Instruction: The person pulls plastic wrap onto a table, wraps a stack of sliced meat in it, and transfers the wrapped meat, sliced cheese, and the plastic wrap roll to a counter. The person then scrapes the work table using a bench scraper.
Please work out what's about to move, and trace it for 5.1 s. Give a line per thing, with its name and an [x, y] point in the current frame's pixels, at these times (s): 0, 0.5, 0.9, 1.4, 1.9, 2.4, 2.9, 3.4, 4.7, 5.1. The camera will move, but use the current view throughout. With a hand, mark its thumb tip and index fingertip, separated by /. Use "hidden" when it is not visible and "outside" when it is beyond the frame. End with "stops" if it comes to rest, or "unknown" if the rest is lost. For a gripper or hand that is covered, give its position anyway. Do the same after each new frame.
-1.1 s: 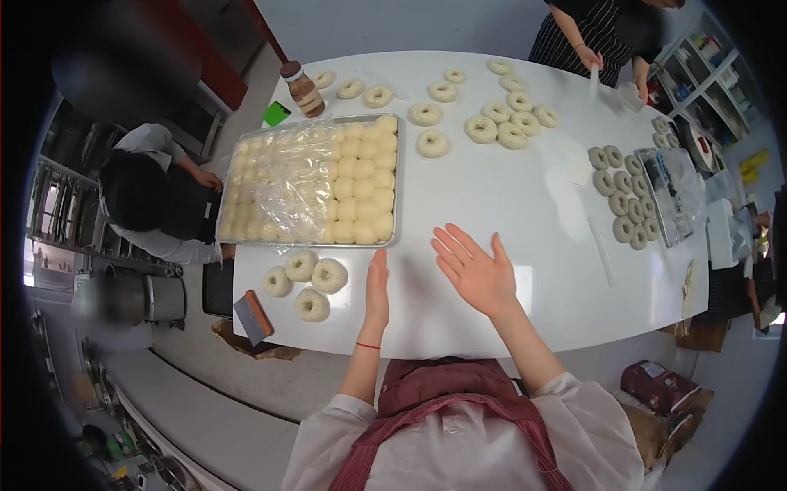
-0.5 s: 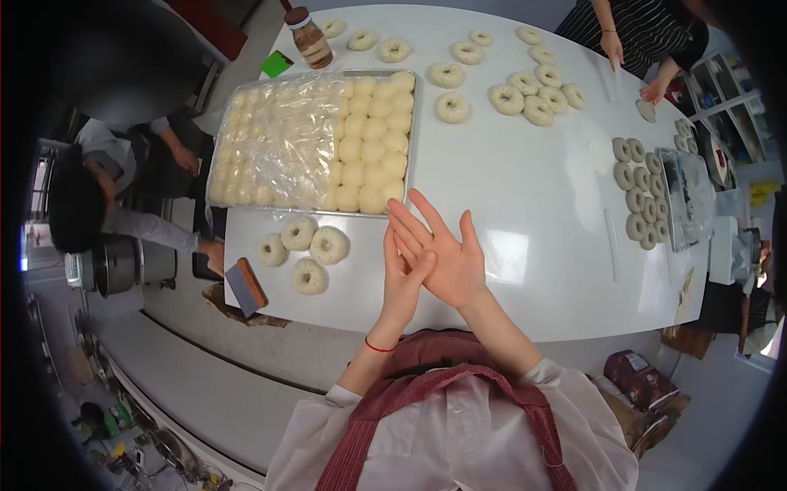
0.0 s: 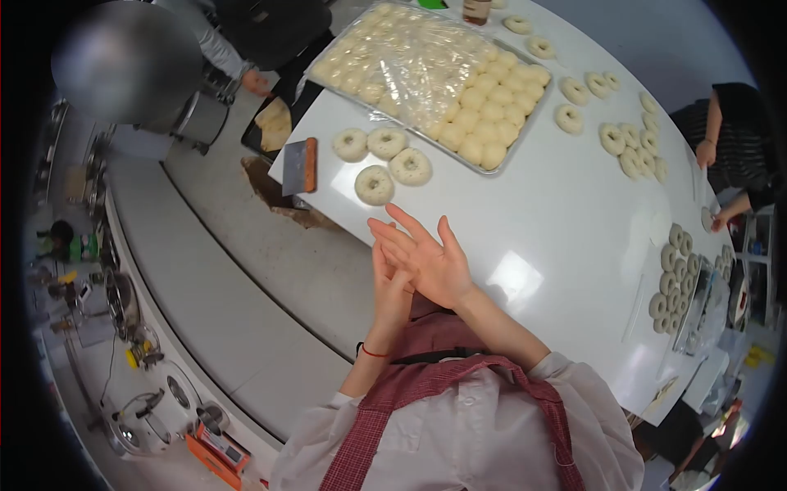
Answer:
left hand: [412, 268]/[390, 224] [397, 278]/[369, 248] [417, 262]/[408, 239] [437, 259]/[441, 231] [415, 244]/[404, 217] [435, 250]/[447, 236] [466, 272]/[469, 224] [460, 263]/[472, 239] [471, 197]/[462, 164] [471, 194]/[461, 162]
right hand: [448, 214]/[389, 208] [421, 234]/[367, 231] [419, 228]/[411, 268] [427, 214]/[415, 238] [498, 178]/[481, 199] [410, 252]/[411, 253] [477, 191]/[459, 217] [484, 205]/[469, 229] [480, 169]/[491, 145] [480, 166]/[488, 145]

